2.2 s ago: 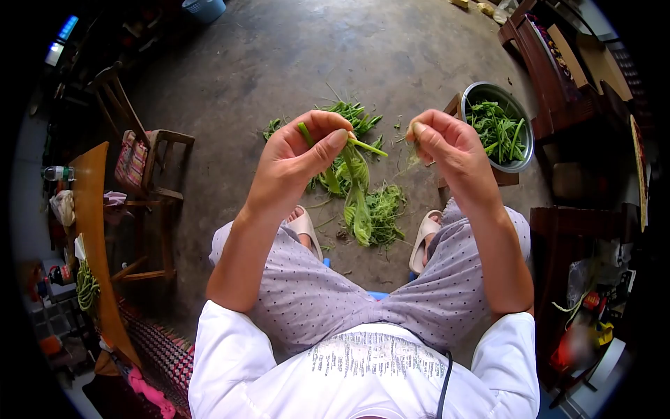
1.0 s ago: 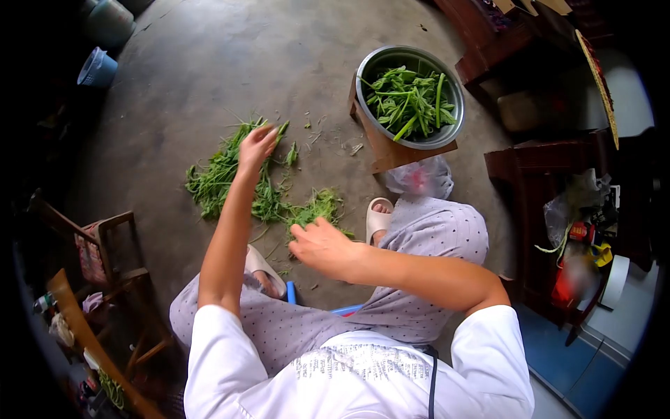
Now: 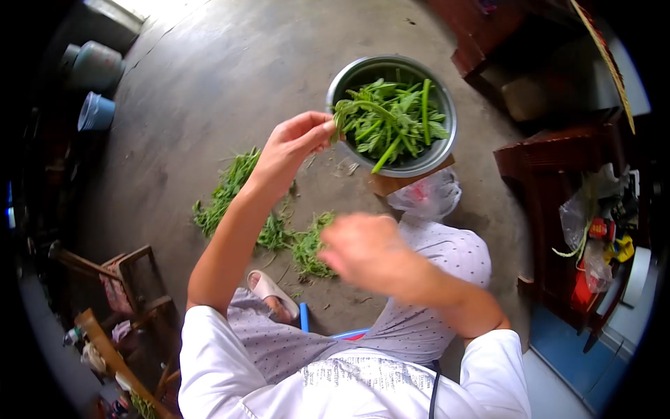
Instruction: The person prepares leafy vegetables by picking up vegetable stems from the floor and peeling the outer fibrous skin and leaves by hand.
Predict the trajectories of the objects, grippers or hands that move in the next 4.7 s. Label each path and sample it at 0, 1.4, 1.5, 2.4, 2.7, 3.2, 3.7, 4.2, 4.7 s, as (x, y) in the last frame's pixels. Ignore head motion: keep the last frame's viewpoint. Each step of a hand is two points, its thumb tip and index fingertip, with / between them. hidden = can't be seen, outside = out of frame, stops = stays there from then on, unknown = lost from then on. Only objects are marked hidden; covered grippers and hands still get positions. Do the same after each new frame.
short leafy green shoot: (354, 109) (255, 261) (258, 243) hidden hidden hidden hidden hidden hidden
long green vegetable stem with leafy tip: hidden hidden hidden (261, 197) (250, 193) (213, 276) (173, 320) (175, 319) (185, 314)
left hand: (330, 126)/(337, 125) (241, 269)/(251, 251) (223, 252)/(231, 228) (269, 197)/(265, 200) (224, 180)/(229, 174) (185, 275)/(189, 261) (175, 332)/(167, 311) (181, 332)/(171, 307) (192, 323)/(183, 302)
right hand: (331, 254)/(339, 245) (262, 240)/(267, 235) (274, 227)/(276, 223) (245, 281)/(213, 269) (211, 387)/(179, 375) outside (202, 339)/(199, 323) (197, 332)/(195, 324) (206, 329)/(203, 325)

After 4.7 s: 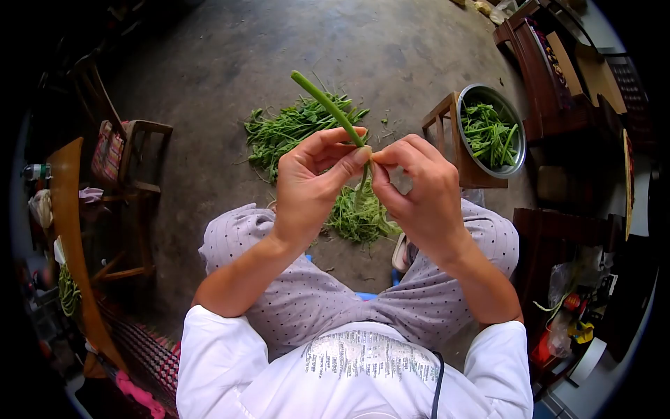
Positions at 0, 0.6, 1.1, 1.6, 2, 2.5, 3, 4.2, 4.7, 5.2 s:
long green vegetable stem with leafy tip: (358, 141) (361, 141) (366, 142) (366, 145) (375, 154) (374, 166) (377, 166) (368, 152) stops
left hand: (364, 154)/(360, 130) (362, 155)/(362, 129) (369, 158)/(369, 132) (372, 155)/(372, 131) (369, 172)/(375, 155) (367, 164)/(375, 148) (372, 169)/(378, 151) (368, 163)/(373, 156) (365, 154)/(374, 148) (372, 164)/(374, 151)
right hand: (380, 168)/(384, 161) (387, 167)/(385, 157) (387, 170)/(390, 163) (389, 163)/(392, 155) (515, 108)/(496, 91) (397, 181)/(395, 170) (388, 182)/(386, 181) (498, 128)/(483, 122) (418, 165)/(413, 157) (390, 173)/(391, 165)

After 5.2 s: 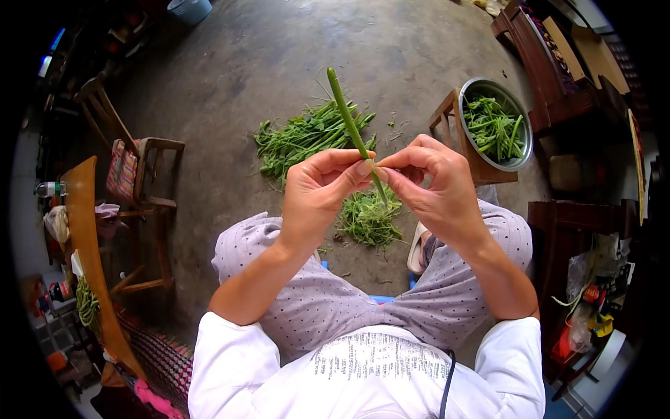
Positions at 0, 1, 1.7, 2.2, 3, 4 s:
long green vegetable stem with leafy tip: (364, 155) (361, 153) (354, 168) (379, 167) stops
left hand: (365, 165)/(368, 152) (368, 159)/(372, 153) (354, 167)/(361, 163) (383, 181)/(383, 171) (373, 178)/(370, 171) (380, 178)/(379, 169)
right hand: (384, 172)/(385, 165) (390, 157)/(385, 157) (573, 105)/(561, 98) (402, 177)/(401, 165) (393, 177)/(394, 168) (396, 170)/(396, 162)

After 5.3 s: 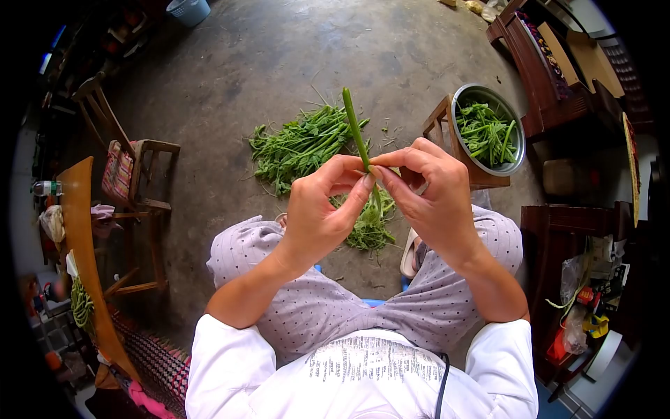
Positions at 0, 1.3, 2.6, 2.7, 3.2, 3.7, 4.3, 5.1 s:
long green vegetable stem with leafy tip: (366, 164) (366, 165) (350, 164) (349, 164) (353, 167) (350, 163) (345, 170) (323, 187)
left hand: (371, 178)/(370, 170) (366, 179)/(364, 174) (344, 163)/(357, 158) (345, 165)/(357, 158) (351, 167)/(360, 162) (356, 171)/(359, 165) (349, 172)/(356, 175) (320, 195)/(332, 185)
right hand: (381, 172)/(383, 161) (379, 174)/(387, 169) (368, 184)/(368, 177) (368, 183)/(367, 176) (366, 187)/(372, 180) (368, 180)/(374, 174) (373, 174)/(376, 172) (497, 111)/(495, 124)

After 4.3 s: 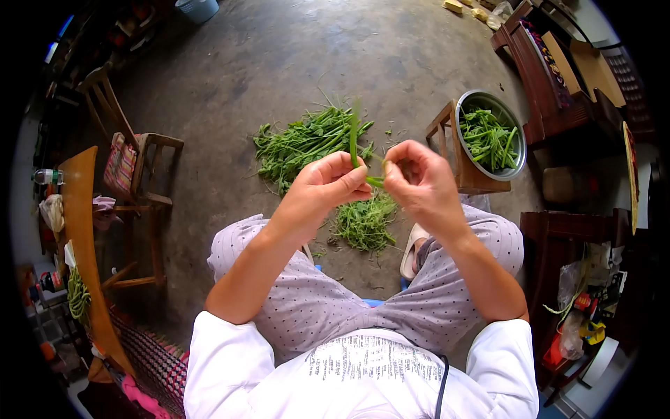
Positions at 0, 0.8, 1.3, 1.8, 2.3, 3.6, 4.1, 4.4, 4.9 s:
long green vegetable stem with leafy tip: (356, 166) (333, 181) (354, 177) (357, 174) (363, 178) (355, 170) (359, 173) (364, 180) (361, 183)
left hand: (361, 167)/(367, 171) (331, 189)/(342, 180) (360, 195)/(360, 166) (356, 188)/(357, 172) (367, 194)/(366, 179) (354, 177)/(358, 165) (361, 182)/(363, 163) (362, 192)/(369, 172) (359, 191)/(367, 170)
right hand: (383, 170)/(386, 169) (501, 114)/(499, 127) (372, 186)/(369, 177) (368, 186)/(370, 178) (388, 156)/(385, 155) (368, 190)/(368, 183) (374, 182)/(378, 174) (426, 130)/(413, 131) (512, 121)/(503, 117)

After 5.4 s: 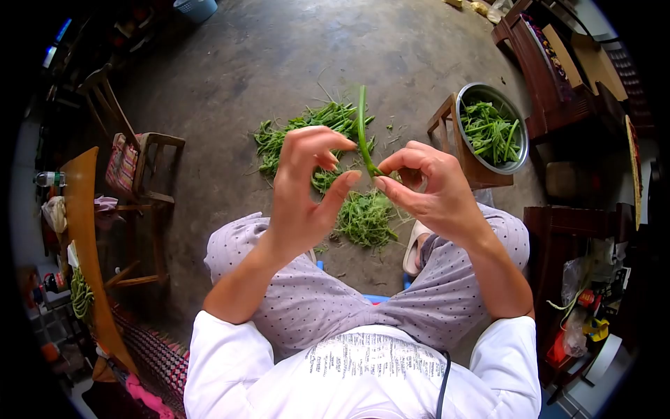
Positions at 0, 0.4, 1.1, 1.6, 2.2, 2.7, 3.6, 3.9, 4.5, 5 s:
long green vegetable stem with leafy tip: (371, 166) (372, 175) (368, 173) (348, 168) (267, 144) (381, 205) (368, 159) (368, 158) (367, 154) (362, 160)
left hand: (352, 171)/(347, 140) (352, 175)/(362, 158) (348, 161)/(359, 151) (289, 127)/(306, 119) (214, 125)/(229, 114) (357, 179)/(379, 174) (357, 160)/(365, 159) (356, 157)/(365, 156) (358, 157)/(364, 156) (331, 139)/(346, 136)
right hand: (382, 182)/(386, 172) (383, 190)/(383, 177) (379, 188)/(377, 181) (383, 198)/(385, 192) (438, 159)/(437, 159) (383, 163)/(383, 157) (384, 175)/(385, 167) (382, 172)/(384, 164) (381, 172)/(385, 164) (404, 146)/(392, 138)

